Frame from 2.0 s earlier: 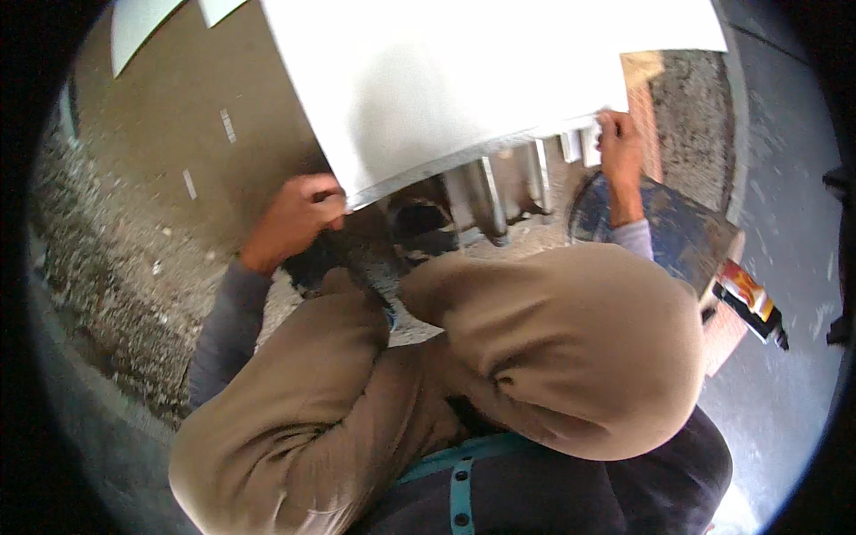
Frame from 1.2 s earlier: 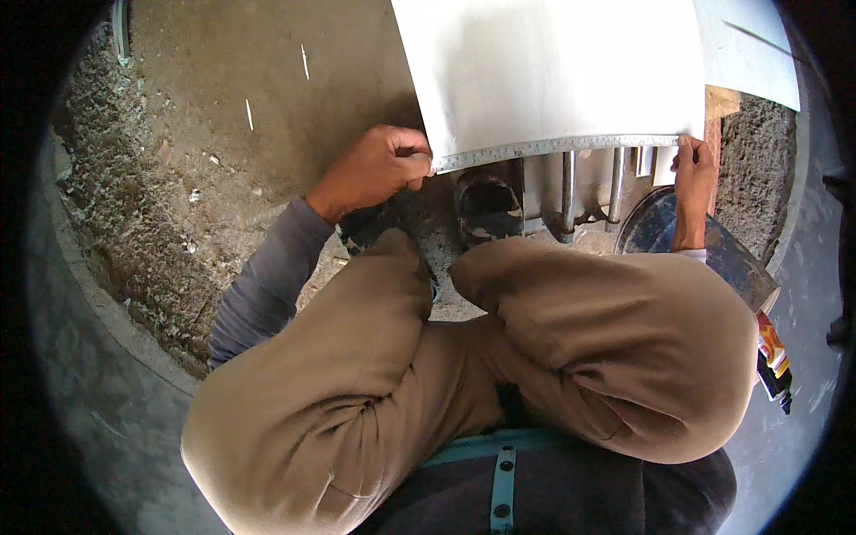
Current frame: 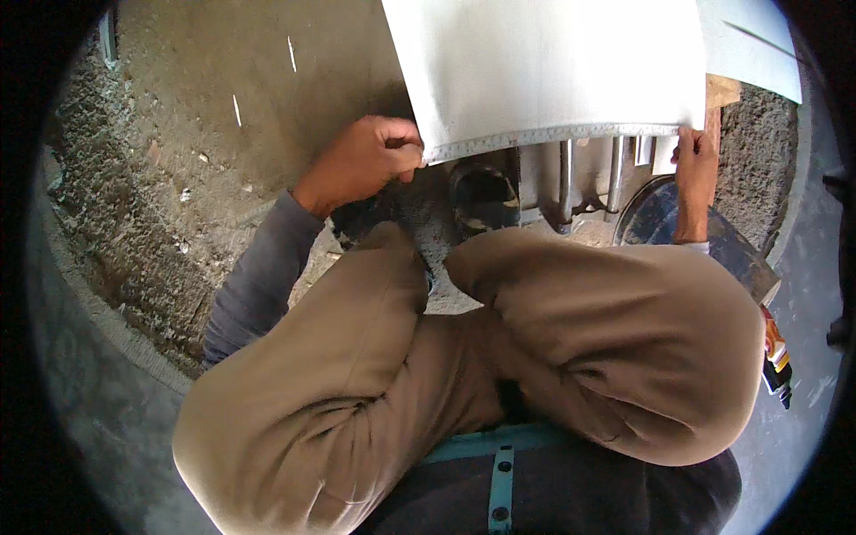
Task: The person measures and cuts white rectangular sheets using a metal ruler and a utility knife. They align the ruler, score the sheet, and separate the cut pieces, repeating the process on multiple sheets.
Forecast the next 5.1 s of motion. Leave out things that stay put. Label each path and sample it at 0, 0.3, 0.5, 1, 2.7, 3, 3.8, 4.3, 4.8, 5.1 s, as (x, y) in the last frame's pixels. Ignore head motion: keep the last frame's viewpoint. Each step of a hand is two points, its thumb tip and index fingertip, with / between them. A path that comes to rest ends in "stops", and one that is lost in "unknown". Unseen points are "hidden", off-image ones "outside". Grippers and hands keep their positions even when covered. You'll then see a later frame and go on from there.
metal ruler: (548, 134) (553, 113) (324, 40) (215, 91) (210, 60) stops
large white tile: (548, 56) (548, 56) (548, 56) outside outside outside outside stops
left hand: (415, 154)/(417, 162) (412, 150)/(410, 160) (268, 125)/(277, 136) (241, 195)/(247, 196) (136, 10)/(165, 6) outside outside outside stops
right hand: (681, 125)/(679, 131) (680, 94)/(679, 103) (754, 107)/(737, 91) (703, 69)/(696, 71) outside outside outside outside unknown

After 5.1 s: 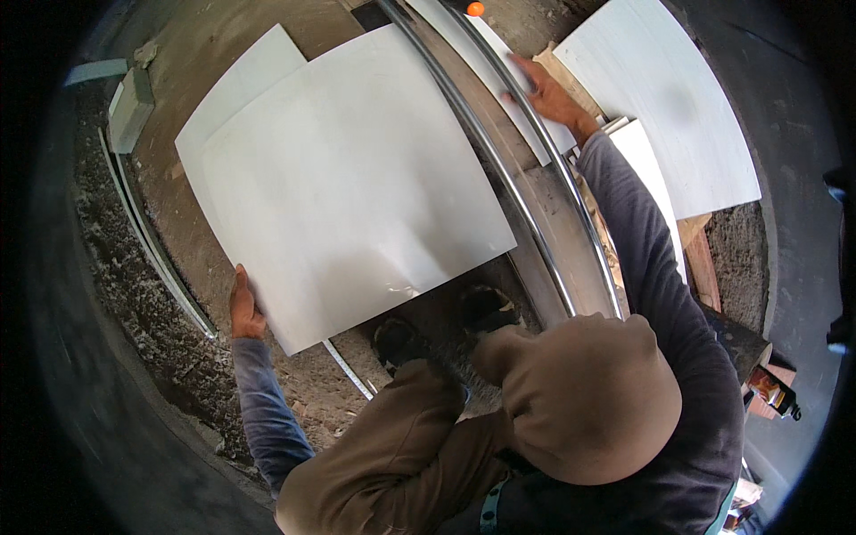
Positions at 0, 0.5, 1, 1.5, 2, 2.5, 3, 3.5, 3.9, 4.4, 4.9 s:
large white tile: (354, 181) (360, 192) (350, 189) (357, 184) (361, 181) (352, 186) (363, 166) (384, 139) (386, 134) (390, 133) (393, 131)
narrow white tile strip: (498, 72) (532, 65) (635, 144) (644, 183) (643, 169) (649, 190) stops
left hand: (238, 267)/(253, 265) (238, 269)/(254, 265) (241, 268)/(257, 265) (242, 268)/(258, 265) (254, 266)/(269, 262) (257, 269)/(271, 263) (263, 249)/(275, 244) (272, 215)/(281, 217) (272, 221)/(275, 212) (280, 215)/(280, 206) (289, 217)/(288, 209)
right hand: (507, 93)/(511, 60) (544, 44)/(550, 53) (670, 163)/(664, 171) (678, 213)/(674, 215) (672, 212)/(677, 215) (478, 257)/(461, 261) (490, 235)/(473, 229) (543, 161)/(527, 156) (523, 98)/(518, 89) (518, 88)/(516, 76) (529, 96)/(523, 89)

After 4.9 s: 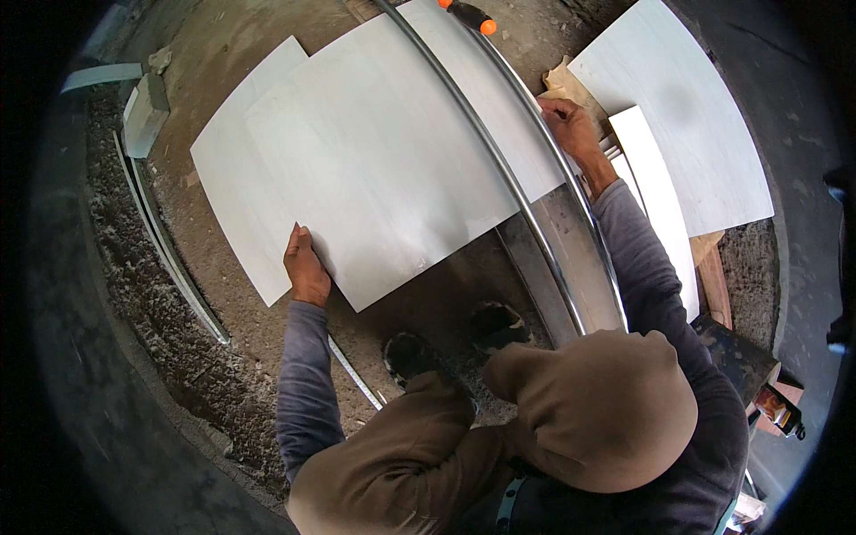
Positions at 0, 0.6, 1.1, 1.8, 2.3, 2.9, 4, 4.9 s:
large white tile: (408, 147) (415, 147) (419, 149) (425, 150) (422, 151) (410, 148) stops
left hand: (304, 229)/(303, 221) (303, 223)/(302, 215) (301, 224)/(302, 216) (297, 217)/(294, 213) (293, 216)/(291, 213) (295, 215)/(297, 217) (294, 212)/(294, 213) (295, 201)/(292, 220)
right hand: (543, 112)/(538, 105) (541, 109)/(541, 100) (537, 103)/(534, 93) (529, 101)/(528, 91) (528, 102)/(527, 95) (534, 107)/(528, 99) (537, 112)/(529, 96) (567, 172)/(554, 152)

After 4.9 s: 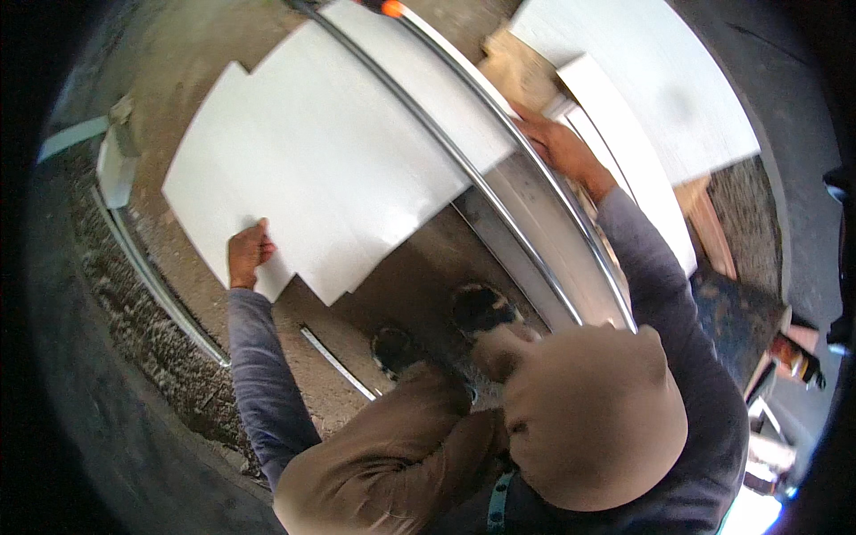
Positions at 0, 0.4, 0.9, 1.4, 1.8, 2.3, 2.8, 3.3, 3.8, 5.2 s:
large white tile: (364, 144) (351, 142) (350, 142) (351, 143) (353, 144) (354, 145) (347, 144) stops
right hand: (524, 137)/(507, 119) (438, 4)/(432, 11) (379, 5)/outside (379, 3)/outside (380, 4)/outside (377, 4)/(378, 3) (482, 73)/(476, 60) (474, 72)/(467, 60) stops

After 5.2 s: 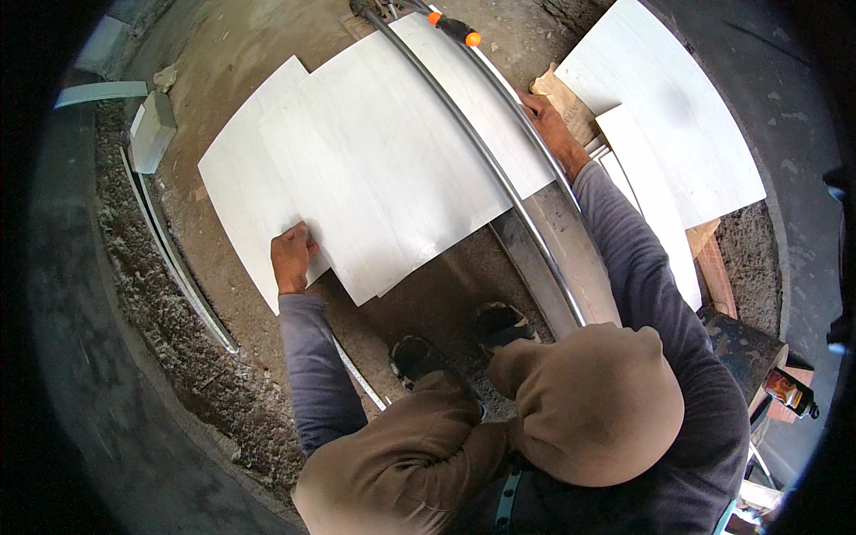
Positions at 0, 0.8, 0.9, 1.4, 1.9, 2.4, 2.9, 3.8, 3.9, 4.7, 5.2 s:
large white tile: (401, 155) (421, 177) (421, 177) (421, 177) (421, 177) (421, 177) (382, 177) (389, 175) (389, 175) (401, 155) (407, 155)
tile cutter handle with orange and black grip: (453, 28) (457, 22) (473, 23) (619, 224) (639, 295) (617, 300) (615, 297) (612, 300) (612, 301) (530, 130) (459, 41)
left hand: (302, 226)/(306, 225) (265, 188)/(265, 166) (273, 195)/(273, 174) (429, 108)/(414, 96) (519, 114)/(500, 109) (528, 132)/(526, 129) (288, 239)/(285, 255) (321, 254)/(327, 264) (321, 254)/(327, 265) (329, 258)/(339, 267) (330, 261)/(332, 264)
right hand: (519, 106)/(514, 94) (433, 10)/(437, 25) (444, 6)/(447, 22) (603, 218)/(596, 202) (628, 301)/(625, 275) (606, 298)/(609, 284) (605, 298)/(608, 282) (604, 303)/(605, 286) (604, 305)/(605, 287) (521, 138)/(523, 123) (447, 46)/(455, 40)

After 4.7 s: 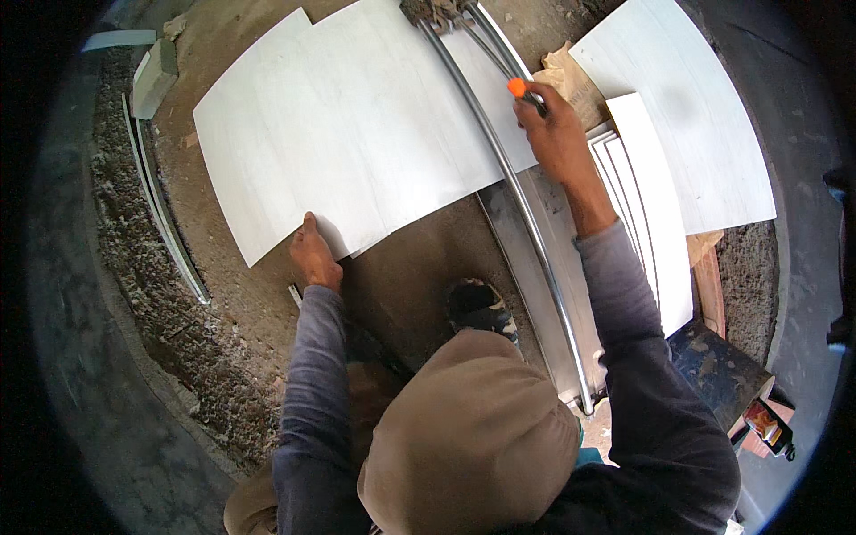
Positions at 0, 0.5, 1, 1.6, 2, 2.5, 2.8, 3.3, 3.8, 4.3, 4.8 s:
tile cutter handle with orange and black grip: (534, 102) (471, 5) (482, 21) (496, 44) (507, 61) (590, 245) (600, 288) (601, 296) (602, 300) (599, 294) (537, 115)
left hand: (308, 214)/(318, 224) (308, 216)/(312, 221) (308, 216)/(310, 224) (308, 218)/(310, 223) (306, 218)/(313, 220) (304, 214)/(305, 219) (302, 213)/(302, 219) (301, 215)/(302, 221) (301, 216)/(300, 222) (303, 219)/(307, 222) (308, 227)/(313, 229)
right hand: (522, 105)/(526, 92) (457, 8)/(467, 4) outside outside/(472, 9) (497, 65)/(513, 71) (579, 249)/(587, 233) (590, 292)/(599, 270) (591, 300)/(601, 277) (591, 304)/(600, 281) (587, 291)/(593, 272) (527, 117)/(534, 113)

